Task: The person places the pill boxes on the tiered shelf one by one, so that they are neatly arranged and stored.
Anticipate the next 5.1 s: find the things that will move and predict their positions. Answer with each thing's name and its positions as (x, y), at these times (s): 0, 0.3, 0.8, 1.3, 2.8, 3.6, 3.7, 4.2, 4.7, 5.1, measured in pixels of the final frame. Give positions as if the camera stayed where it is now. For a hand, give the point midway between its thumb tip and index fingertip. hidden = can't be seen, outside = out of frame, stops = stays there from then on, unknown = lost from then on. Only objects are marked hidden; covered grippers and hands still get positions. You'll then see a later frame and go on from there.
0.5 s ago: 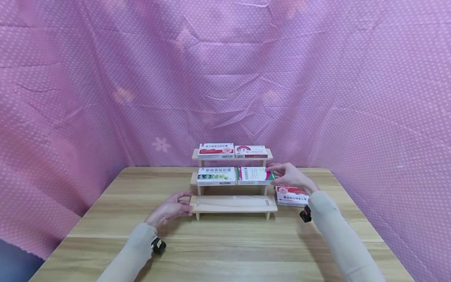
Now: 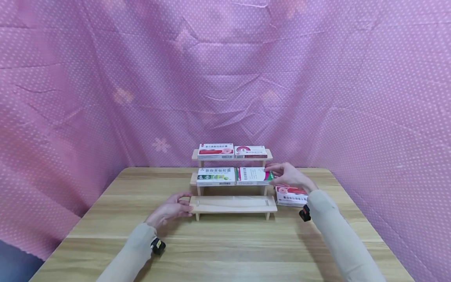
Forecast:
white and red pill box: (294, 197) (294, 197) (294, 197) (294, 197) (294, 197) (295, 198) (295, 198) (294, 198) (284, 201) (274, 202)
right hand: (264, 177) (263, 177) (263, 174) (269, 174) (294, 195) (297, 198) (298, 198) (301, 196) (292, 200) (282, 202)

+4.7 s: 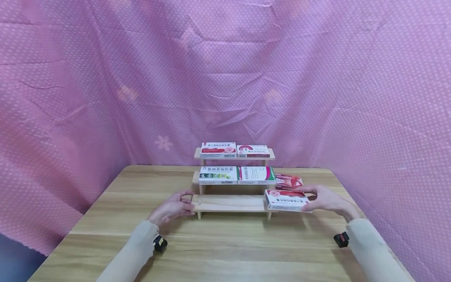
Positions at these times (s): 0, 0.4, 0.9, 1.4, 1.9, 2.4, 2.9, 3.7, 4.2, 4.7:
white and red pill box: (287, 201) (277, 202) (261, 202) (246, 201) (238, 200) (232, 203) (224, 203) (218, 201) stops
right hand: (294, 200) (284, 201) (267, 202) (251, 202) (244, 202) (239, 204) (232, 204) (225, 203) stops

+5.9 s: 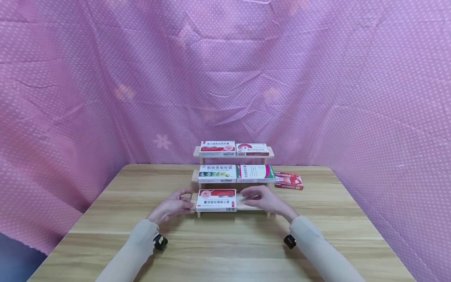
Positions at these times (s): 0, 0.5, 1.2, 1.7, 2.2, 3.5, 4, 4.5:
small red pill box: (288, 181) (288, 181) (288, 181) (288, 181) (288, 180) (289, 188) (291, 189) (290, 194)
right hand: (239, 198) (256, 199) (279, 192) (286, 185) (288, 185) (289, 192) (294, 193) (294, 197)

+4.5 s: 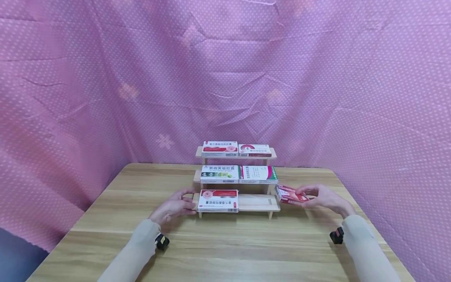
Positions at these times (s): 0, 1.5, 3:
small red pill box: (292, 196) (259, 201) (257, 200)
right hand: (296, 199) (263, 203) (259, 202)

